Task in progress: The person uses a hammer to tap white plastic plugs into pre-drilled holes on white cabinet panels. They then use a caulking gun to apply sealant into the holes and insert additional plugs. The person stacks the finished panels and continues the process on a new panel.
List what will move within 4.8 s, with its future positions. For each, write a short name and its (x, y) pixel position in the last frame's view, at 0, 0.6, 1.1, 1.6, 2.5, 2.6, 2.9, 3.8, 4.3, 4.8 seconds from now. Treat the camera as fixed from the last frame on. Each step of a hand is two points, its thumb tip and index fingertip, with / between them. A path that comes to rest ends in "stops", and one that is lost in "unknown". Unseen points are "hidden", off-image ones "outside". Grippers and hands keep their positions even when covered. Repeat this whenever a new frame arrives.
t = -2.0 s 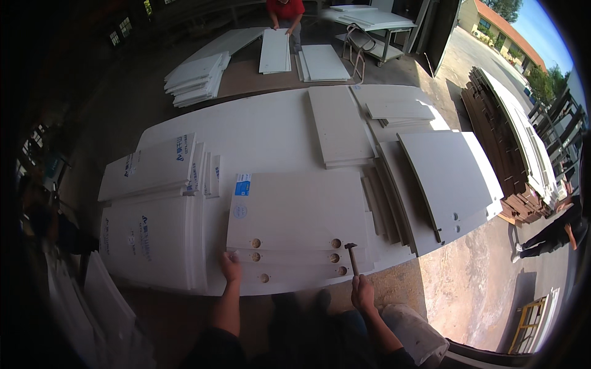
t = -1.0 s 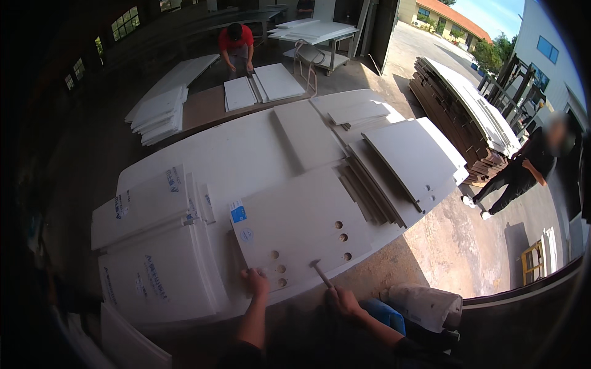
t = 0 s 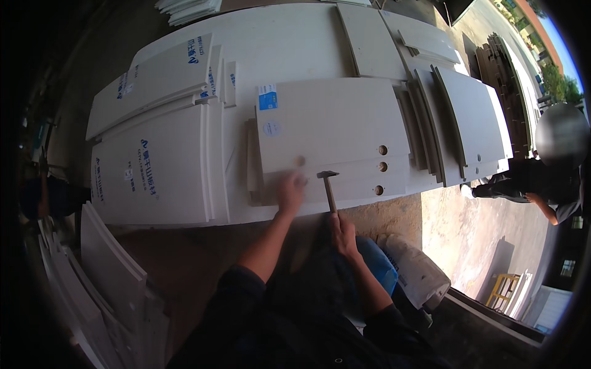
hammer with wooden handle: (331, 196) (324, 191) (320, 193) (322, 194) (313, 190) (315, 189) (313, 194) (324, 209) (318, 210) (317, 209)
left hand: (302, 179)/(299, 178) (304, 180)/(300, 179) (302, 180)/(300, 179) (284, 180)/(281, 178) (289, 184)/(287, 182) (289, 185)/(287, 182) (288, 183)/(285, 181) (299, 199)/(296, 196) stops
right hand: (334, 214)/(333, 223) (328, 209)/(330, 214) (325, 210)/(329, 214) (325, 210)/(330, 213) (316, 210)/(319, 215) (316, 210)/(319, 215) (313, 212)/(318, 216) (325, 227)/(326, 231) stops

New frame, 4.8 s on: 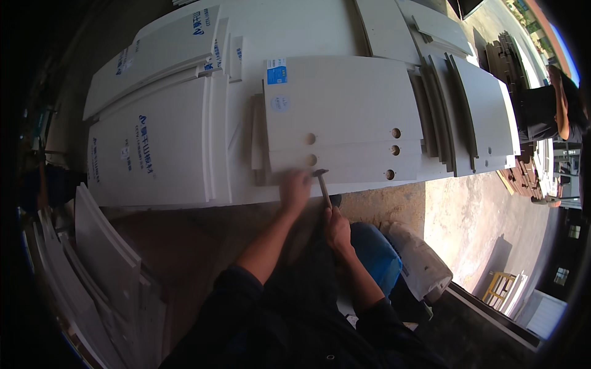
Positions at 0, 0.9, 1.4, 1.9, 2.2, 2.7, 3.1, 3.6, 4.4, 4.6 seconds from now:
hammer with wooden handle: (325, 192) (326, 194) (316, 192) (312, 191) (313, 189) (312, 190) (308, 192) (382, 215) (406, 199) (400, 193)
left hand: (306, 178)/(305, 176) (289, 182)/(288, 180) (292, 179)/(289, 178) (292, 179)/(289, 178) (292, 179)/(288, 177) (288, 179)/(284, 176) (278, 182)/(276, 178) (349, 187)/(348, 184) (385, 175)/(384, 173) (383, 175)/(383, 173)
right hand: (331, 209)/(332, 216) (326, 210)/(330, 217) (321, 211)/(324, 218) (317, 210)/(320, 216) (317, 209)/(320, 215) (315, 211)/(321, 214) (314, 212)/(321, 217) (375, 231)/(371, 238) (403, 216)/(396, 223) (401, 210)/(397, 216)

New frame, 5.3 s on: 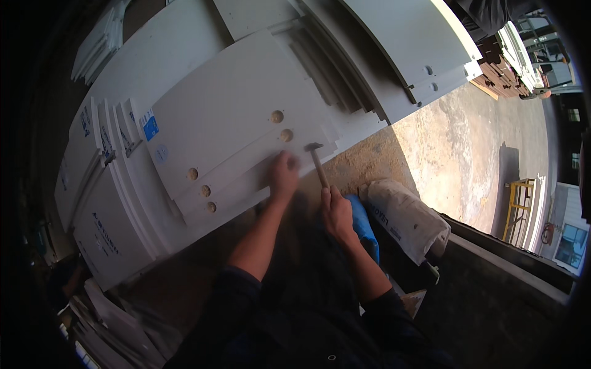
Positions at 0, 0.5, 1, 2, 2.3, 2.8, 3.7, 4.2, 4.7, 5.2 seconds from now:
hammer with wooden handle: (319, 168) (319, 170) (318, 171) (315, 179) (317, 177) (314, 179) (317, 172) (323, 173) (316, 180) (306, 177)
left hand: (297, 161)/(291, 160) (297, 162)/(292, 161) (297, 162)/(292, 161) (281, 166)/(280, 163) (281, 166)/(281, 163) (283, 168)/(282, 166) (296, 160)/(294, 160) (295, 161)/(293, 156) (285, 175)/(277, 163) (276, 182)/(270, 169)

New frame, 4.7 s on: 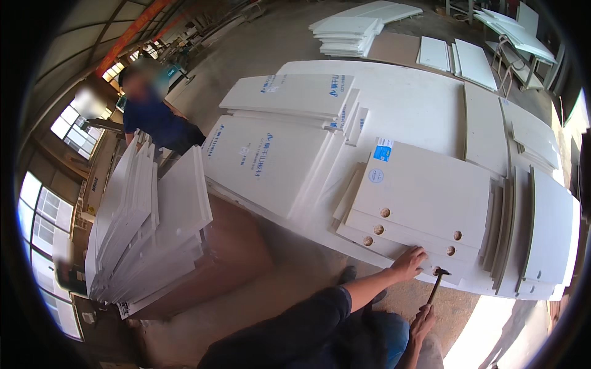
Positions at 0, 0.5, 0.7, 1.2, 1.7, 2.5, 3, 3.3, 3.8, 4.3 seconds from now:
hammer with wooden handle: (434, 290) (431, 283) (430, 283) (427, 286) (432, 287) (443, 295) (483, 264) (486, 236) (417, 197) (325, 178)
left hand: (419, 270)/(424, 259) (411, 270)/(418, 259) (411, 269)/(417, 258) (411, 269)/(418, 258) (411, 270)/(417, 260) (407, 273)/(414, 262) (351, 236)/(342, 220) (360, 231)/(350, 207) (335, 269)/(327, 263) (317, 331)/(318, 334)
right hand: (430, 304)/(420, 311) (424, 301)/(423, 306) (423, 300)/(422, 305) (423, 300)/(422, 306) (422, 300)/(420, 306) (433, 306)/(430, 313) (470, 269)/(472, 265) (475, 239)/(477, 239) (420, 213)/(424, 208) (337, 191)/(334, 182)

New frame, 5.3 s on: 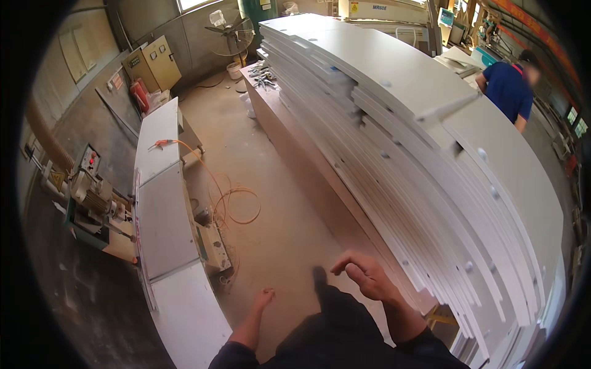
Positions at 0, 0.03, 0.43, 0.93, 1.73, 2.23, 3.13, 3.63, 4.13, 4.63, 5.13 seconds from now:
handful of white plastic plugs: hidden hidden hidden hidden hidden hidden hidden (260, 108) (260, 112) (254, 98) (240, 73)
left hand: (274, 292)/(274, 293) (266, 291)/(266, 292) (247, 281)/(248, 284) (208, 176)/(209, 180) (200, 112)/(200, 115) (215, 98)/(214, 98) (219, 93)/(219, 94) (234, 87)/(237, 88) (262, 107)/(262, 111) (255, 96)/(256, 99) (240, 72)/(241, 73)
right hand: (346, 276)/(338, 275) (335, 253)/(327, 254) (154, 107)/(156, 101) (187, 46)/(184, 45) (234, 87)/(242, 88) (255, 103)/(263, 101) (259, 112)/(262, 113) (257, 108)/(261, 109) (261, 111)/(266, 115) (258, 96)/(259, 99) (243, 72)/(244, 74)

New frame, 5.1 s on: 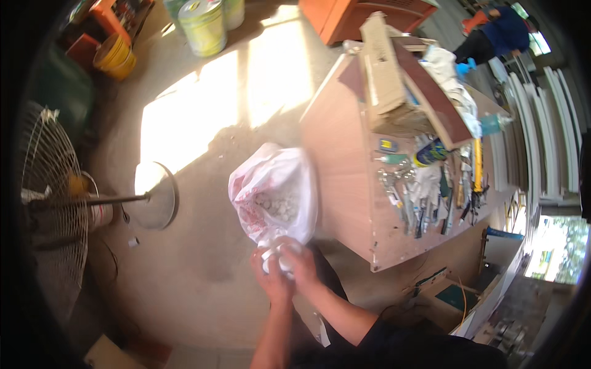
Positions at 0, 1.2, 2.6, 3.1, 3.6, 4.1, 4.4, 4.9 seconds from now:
handful of white plastic plugs: (280, 257) (508, 259) (540, 219) (544, 190) (536, 160) (530, 153) stops
left hand: (275, 257)/(272, 250) (521, 260)/(519, 256) (545, 218)/(544, 216) (548, 190)/(547, 188) (541, 159)/(538, 157) (535, 154)/(534, 151) (537, 155)/(538, 152) (535, 153)/(535, 148)
right hand: (285, 248)/(280, 242) (517, 264)/(516, 259) (545, 221)/(544, 220) (548, 192)/(547, 190) (542, 161)/(541, 158) (536, 155)/(534, 154) (539, 158)/(537, 157) (538, 193)/(536, 194)

